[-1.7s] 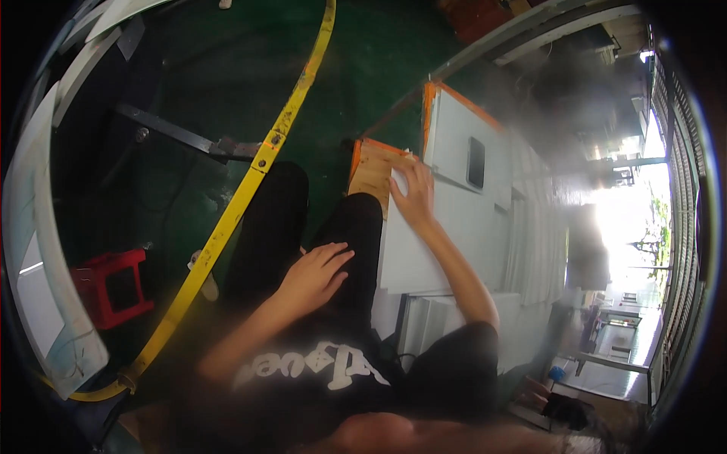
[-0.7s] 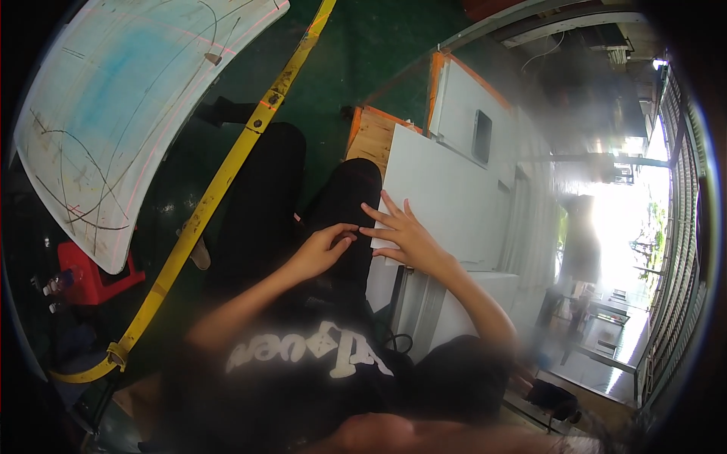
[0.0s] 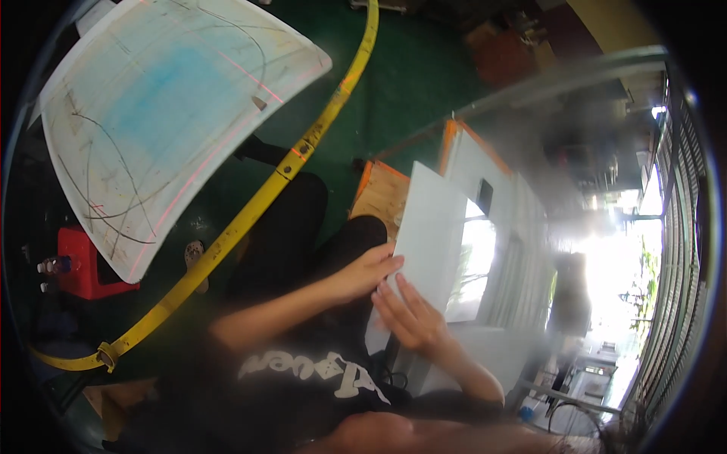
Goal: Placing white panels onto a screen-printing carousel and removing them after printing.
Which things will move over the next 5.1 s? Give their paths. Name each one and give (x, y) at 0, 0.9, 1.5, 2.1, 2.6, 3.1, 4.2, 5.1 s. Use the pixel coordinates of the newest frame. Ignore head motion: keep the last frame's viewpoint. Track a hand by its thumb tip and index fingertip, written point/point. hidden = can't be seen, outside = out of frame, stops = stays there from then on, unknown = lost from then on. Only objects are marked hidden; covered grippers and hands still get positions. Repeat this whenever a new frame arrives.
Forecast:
glossy white panel: (441, 244) (192, 81) (157, 90) (158, 90) (156, 95) (155, 97) (154, 97) (164, 87)
left hand: (402, 261)/(413, 255) (114, 170)/(106, 151) (134, 201)/(125, 187) (136, 199)/(125, 186) (134, 200)/(125, 189) (132, 200)/(123, 187) (129, 200)/(120, 189) (304, 269)/(310, 242)
right hand: (387, 313)/(386, 289) (271, 29)/(274, 22) (247, 39)/(251, 34) (248, 40)/(253, 35) (246, 45)/(252, 31) (245, 50)/(248, 33) (240, 55)/(243, 39) (401, 245)/(424, 212)

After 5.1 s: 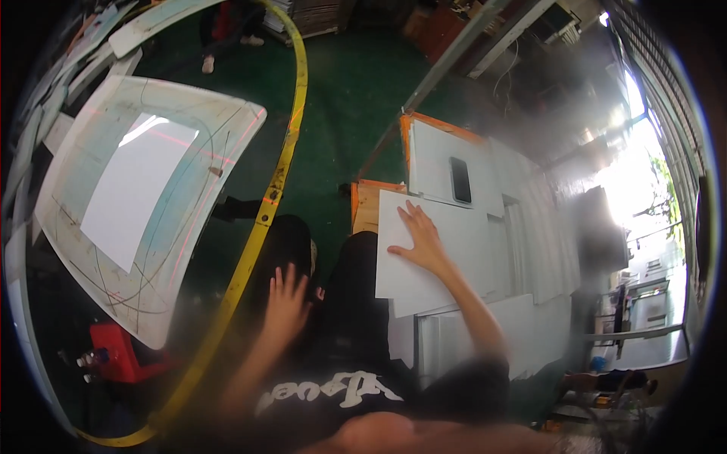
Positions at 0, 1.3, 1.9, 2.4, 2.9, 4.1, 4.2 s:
glossy white panel: (432, 250) (406, 252) (410, 254) (424, 242) (418, 242) (370, 234) (314, 214)
left hand: (306, 303)/(303, 277) (336, 285)/(337, 268) (338, 286)/(338, 268) (354, 278)/(358, 256) (356, 283)/(360, 262) (294, 286)/(314, 270) (231, 283)/(237, 267)
right hand: (389, 250)/(399, 211) (439, 209)/(462, 186) (444, 206)/(469, 185) (369, 301)/(358, 274) (372, 299)/(364, 281) (315, 352)/(316, 340) (268, 350)/(257, 341)

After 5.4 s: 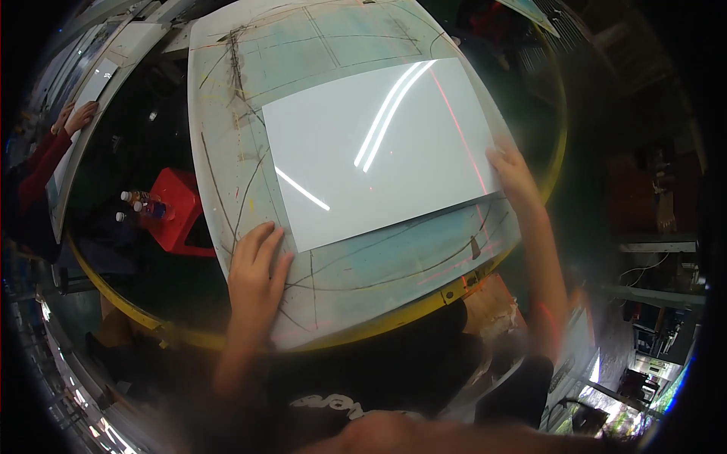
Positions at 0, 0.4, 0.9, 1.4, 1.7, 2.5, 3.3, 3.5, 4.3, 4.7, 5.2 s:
glossy white panel: (381, 150) (366, 149) (365, 148) (363, 154) (362, 154) (365, 155) (65, 163) stops
glossy white panel: hidden hidden hidden hidden hidden hidden (496, 409) (490, 401) (483, 392) (490, 313) (469, 162)
left hand: (286, 257)/(280, 232) (287, 257)/(281, 235) (288, 256)/(283, 237) (288, 257)/(284, 238) (286, 257)/(282, 238) (283, 255)/(280, 236) (389, 353)/(416, 339) (420, 390)/(434, 379) (396, 397)/(403, 391) (350, 365)/(364, 353) (327, 279)/(330, 254)
right hand: (488, 147)/(482, 137) (477, 141)/(472, 133) (475, 139)/(470, 132) (471, 140)/(468, 130) (466, 145)/(469, 130) (464, 148)/(466, 132) (474, 372)/(506, 355) (468, 367)/(501, 350) (525, 392)/(554, 382) (530, 360)/(538, 343) (560, 190)/(563, 169)

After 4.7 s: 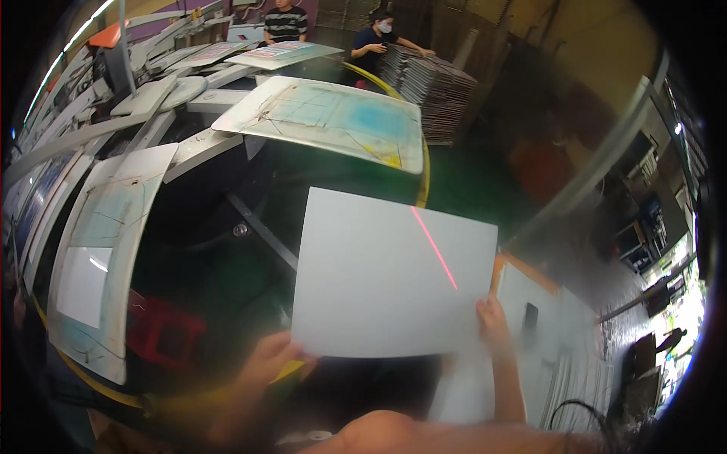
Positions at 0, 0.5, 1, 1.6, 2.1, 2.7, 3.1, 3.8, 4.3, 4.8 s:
glossy white panel: (392, 278) (348, 208) (282, 224) (278, 227) (277, 228) (281, 239) (274, 229) (275, 228) (276, 228) (270, 215)
left hand: (301, 346)/(312, 341) (269, 296)/(266, 277) (244, 296)/(237, 283) stops
right hand: (471, 307)/(473, 295) (409, 186)/(410, 175) (339, 187)/(341, 179) (333, 188)/(335, 180) (333, 187)/(336, 179) (329, 188)/(332, 180) (330, 193)/(331, 180) unknown

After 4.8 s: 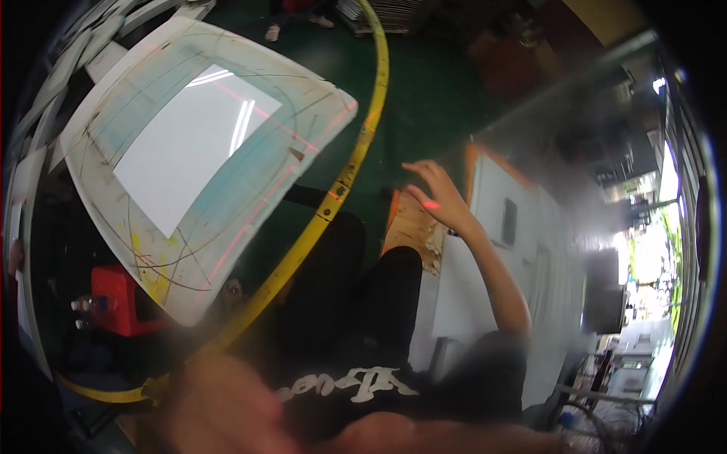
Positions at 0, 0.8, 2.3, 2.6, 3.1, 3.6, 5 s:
glossy white panel: (463, 289) (513, 310) (465, 352) (527, 391) (508, 326) (355, 291) (140, 139)
left hand: outside (401, 346)/(421, 348) (412, 305)/(414, 290) (418, 315)/(430, 297) (413, 355)/(429, 331) (294, 308)/(310, 273) (173, 255)/(157, 241)
right hand: (410, 190)/(407, 163) (435, 249)/(445, 230) (486, 240)/(501, 220) (535, 246)/(560, 229) (532, 238)/(544, 219) (494, 215)/(503, 185) (264, 82)/(264, 67)

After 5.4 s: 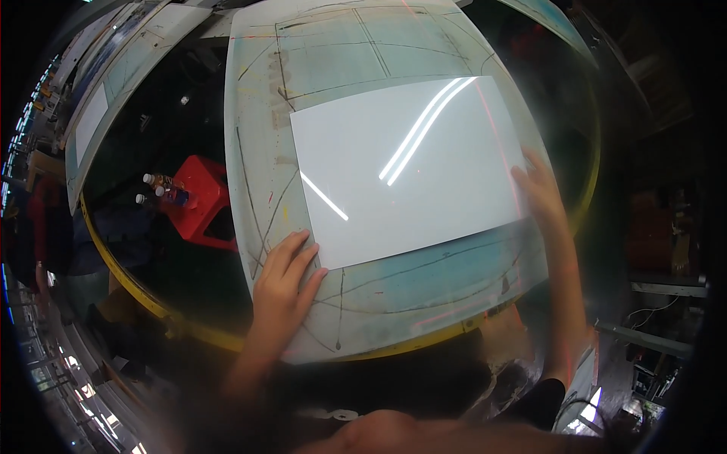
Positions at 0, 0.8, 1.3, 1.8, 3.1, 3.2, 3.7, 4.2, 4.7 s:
left hand: (320, 272)/(314, 249) (322, 272)/(315, 248) (318, 272)/(313, 252) (314, 271)/(311, 251) (336, 279)/(334, 253) (361, 313)/(369, 292) (404, 378)/(431, 363) (451, 358)/(473, 337) (469, 335)/(464, 320)
right hand: (512, 167)/(516, 144) (511, 167)/(515, 146) (506, 167)/(512, 145) (498, 172)/(506, 149) (508, 197)/(518, 165) (518, 240)/(531, 208) (511, 398)/(532, 382) (496, 390)/(522, 383) (502, 397)/(524, 388)

